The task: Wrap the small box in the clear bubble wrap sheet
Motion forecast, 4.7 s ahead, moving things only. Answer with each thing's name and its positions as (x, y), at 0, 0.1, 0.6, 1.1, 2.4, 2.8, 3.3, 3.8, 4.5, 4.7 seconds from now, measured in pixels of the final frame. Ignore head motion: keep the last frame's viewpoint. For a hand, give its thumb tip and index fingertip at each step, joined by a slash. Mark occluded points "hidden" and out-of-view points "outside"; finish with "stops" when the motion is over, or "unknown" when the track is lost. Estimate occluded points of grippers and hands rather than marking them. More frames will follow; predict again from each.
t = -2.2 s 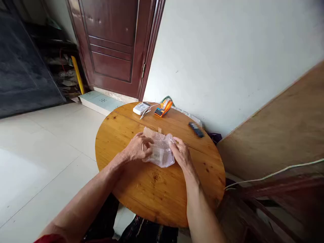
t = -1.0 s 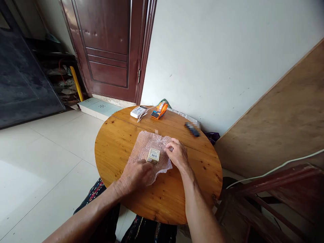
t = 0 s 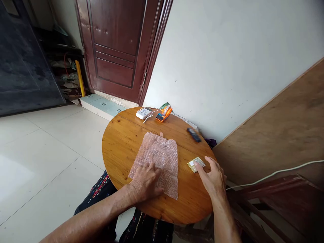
clear bubble wrap sheet: (156, 163) (156, 162) (159, 155) (158, 158) (160, 158) (160, 157) (161, 157) (160, 154) (165, 148) (165, 149)
small cream box: (196, 164) (195, 164) (195, 164) (195, 164) (161, 153) (161, 152) (162, 152) (165, 156) stops
left hand: (163, 190)/(158, 176) (162, 182)/(158, 172) (155, 163)/(154, 150) (166, 182)/(167, 164) (149, 154)/(150, 154) (149, 153)/(149, 155) (149, 154)/(149, 155) (147, 152)/(150, 150) (159, 152)/(160, 153) (159, 150)/(161, 150)
right hand: (195, 161)/(201, 156) (186, 161)/(186, 154) (163, 161)/(164, 152) (172, 159)/(167, 152) (162, 160)/(166, 147) (163, 158)/(164, 148) (162, 158)/(166, 147) (163, 180)/(158, 174) (174, 154)/(170, 156) (170, 149)/(169, 149)

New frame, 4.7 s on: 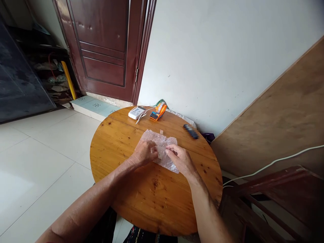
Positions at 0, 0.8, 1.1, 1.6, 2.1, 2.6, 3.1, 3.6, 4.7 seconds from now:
clear bubble wrap sheet: (161, 150) (162, 155) (163, 156) (162, 155) (162, 156) (156, 151) (156, 149) (156, 149) (167, 157)
left hand: (155, 151)/(157, 151) (153, 158)/(157, 156) (153, 159)/(155, 157) (154, 156)/(155, 156) (155, 155)/(155, 155) (147, 152)/(149, 149) (140, 151)/(136, 146) (141, 153)/(143, 153) (157, 164)/(161, 161)
right hand: (166, 149)/(165, 150) (161, 156)/(160, 158) (161, 155)/(161, 160) (163, 155)/(162, 158) (168, 152)/(165, 151) (159, 161)/(154, 155) (153, 162)/(151, 157) (153, 162)/(152, 156) (176, 164)/(181, 156)

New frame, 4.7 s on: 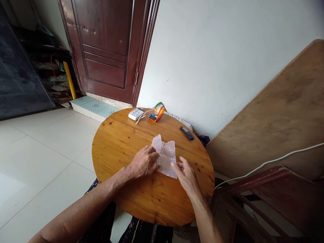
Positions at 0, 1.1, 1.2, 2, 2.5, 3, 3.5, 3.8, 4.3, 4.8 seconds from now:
clear bubble wrap sheet: (164, 156) (158, 148) (158, 148) (158, 152) stops
left hand: (155, 162)/(159, 160) (156, 162)/(160, 150) (156, 161)/(158, 148) (155, 165)/(160, 153) (156, 167)/(161, 153) (156, 167)/(162, 148) (156, 167)/(163, 153) (156, 167)/(162, 159) stops
right hand: (172, 162)/(177, 156) (161, 158)/(162, 149) (160, 160)/(160, 149) (162, 159)/(167, 152) (164, 156)/(166, 147) (163, 152)/(161, 142) (158, 149)/(157, 140) (162, 146)/(163, 139) (157, 143)/(158, 143) (159, 142)/(158, 143)

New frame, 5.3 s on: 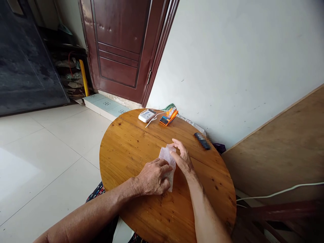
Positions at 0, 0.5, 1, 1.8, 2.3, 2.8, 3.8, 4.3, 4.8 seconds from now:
left hand: (165, 180)/(173, 173) (166, 181)/(171, 174) (166, 181)/(172, 174) (165, 181)/(172, 173) (165, 180)/(172, 173) (165, 181)/(172, 173) (165, 181)/(172, 174) (165, 179)/(173, 170) (164, 177)/(165, 170)
right hand: (173, 151)/(172, 140) (171, 153)/(164, 151) (172, 154)/(168, 149) (172, 151)/(171, 152) (173, 152)/(170, 154) (170, 153)/(174, 158) (172, 150)/(173, 152) (171, 152)/(173, 155) (174, 162)/(175, 165)

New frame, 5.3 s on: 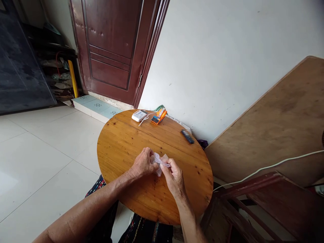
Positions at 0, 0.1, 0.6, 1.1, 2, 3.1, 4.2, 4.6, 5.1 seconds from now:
clear bubble wrap sheet: (159, 163) (159, 164) (156, 166) (156, 167) (155, 160) stops
left hand: (155, 164)/(153, 156) (157, 166)/(154, 152) (154, 165)/(159, 158) (159, 171)/(161, 161) (157, 157)/(155, 144) (159, 154)/(158, 145) (152, 153)/(153, 151) stops
right hand: (162, 164)/(161, 164) (161, 166)/(160, 165) (159, 171)/(157, 171) (160, 170)/(158, 170) (158, 157)/(156, 153) (162, 149)/(161, 153) (161, 150)/(158, 152) (160, 151)/(157, 153) (160, 155)/(155, 154)

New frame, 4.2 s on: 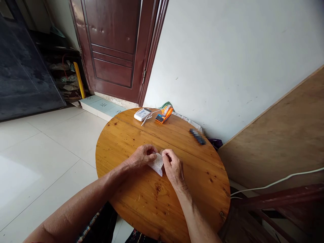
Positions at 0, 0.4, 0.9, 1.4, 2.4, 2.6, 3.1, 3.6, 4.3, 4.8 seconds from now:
right hand: (164, 154)/(161, 155) (163, 155)/(159, 156) (164, 159)/(157, 158) (159, 167)/(157, 157) (159, 165)/(157, 159) (159, 164)/(159, 161) (160, 166)/(161, 160) (161, 163)/(158, 162) (163, 163)/(161, 157) (165, 161)/(162, 155)

